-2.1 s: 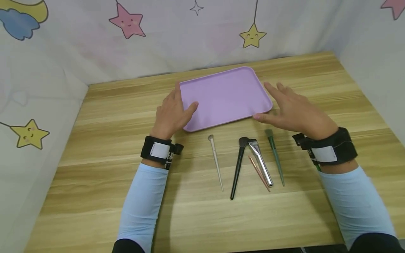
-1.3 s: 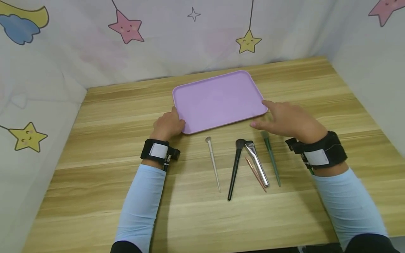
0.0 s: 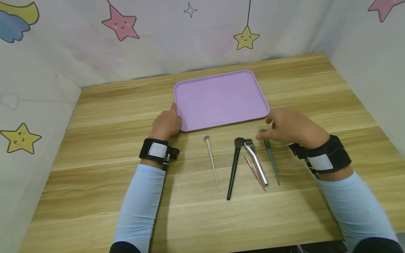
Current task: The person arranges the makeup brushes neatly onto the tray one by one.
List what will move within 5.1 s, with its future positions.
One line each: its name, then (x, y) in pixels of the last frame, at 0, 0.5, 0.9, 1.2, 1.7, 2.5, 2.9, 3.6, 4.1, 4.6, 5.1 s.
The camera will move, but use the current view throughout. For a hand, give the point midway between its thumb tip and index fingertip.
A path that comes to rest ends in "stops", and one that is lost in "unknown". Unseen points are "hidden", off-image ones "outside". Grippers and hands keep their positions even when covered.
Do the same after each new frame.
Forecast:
green makeup brush: (271, 157) (271, 157) (271, 157) (270, 156) (266, 143) (258, 120) (258, 116) (259, 113) (259, 109) (257, 107) (254, 102)
right hand: (254, 125) (262, 143) (269, 150) (268, 151) (261, 143) (253, 121) (253, 114) (253, 110) (253, 106) (252, 104) (249, 101)

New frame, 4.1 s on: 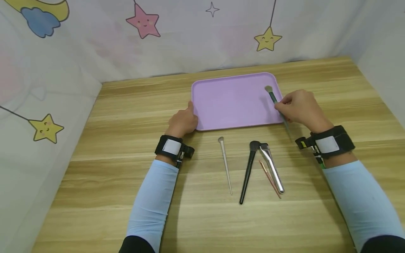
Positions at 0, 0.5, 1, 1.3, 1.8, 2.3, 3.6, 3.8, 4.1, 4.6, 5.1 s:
green makeup brush: (280, 112) (277, 111) (274, 105) stops
right hand: (273, 109) (271, 106) (268, 103) (267, 103) (266, 102) (264, 106) (266, 119) (266, 121) (264, 126) (264, 141) (268, 158)

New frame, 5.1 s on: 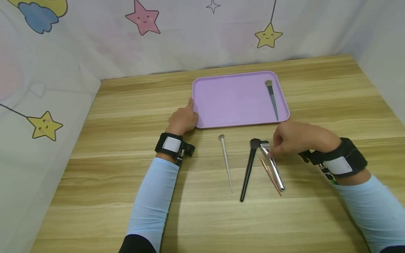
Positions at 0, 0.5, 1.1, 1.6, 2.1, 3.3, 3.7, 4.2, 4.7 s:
silver flat makeup brush: (273, 166) (274, 166) (279, 155) (276, 144) (270, 128) (267, 112) (267, 111) (266, 111) (264, 109)
right hand: (269, 155) (269, 160) (274, 153) (267, 142) (263, 128) (260, 113) (261, 110) (260, 110) (257, 108)

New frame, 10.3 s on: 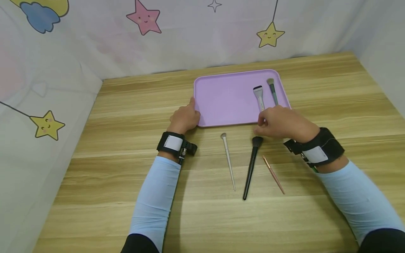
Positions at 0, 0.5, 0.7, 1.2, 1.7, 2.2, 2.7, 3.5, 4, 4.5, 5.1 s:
thin rose-gold makeup brush: (274, 175) (274, 175) (274, 175) (274, 175) (274, 175) (274, 175) (274, 175) (275, 176) (260, 163) (258, 150) (257, 136)
right hand: (253, 130) (255, 135) (256, 137) (257, 143) (262, 150) (265, 154) (266, 159) (271, 167) (262, 164) (256, 152) (253, 139)

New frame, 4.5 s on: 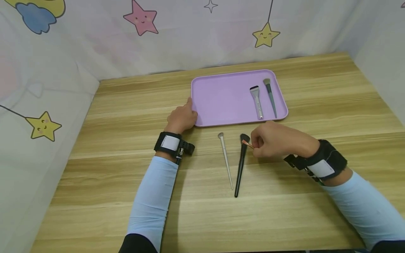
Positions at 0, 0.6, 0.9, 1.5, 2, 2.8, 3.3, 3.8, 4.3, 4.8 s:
thin rose-gold makeup brush: (254, 149) (254, 135) (255, 133) (255, 125) (253, 120) (253, 117) (252, 115) (250, 114) (248, 111) (247, 110)
right hand: (252, 150) (249, 137) (249, 134) (250, 126) (248, 120) (246, 114) (245, 111) (243, 108) stops

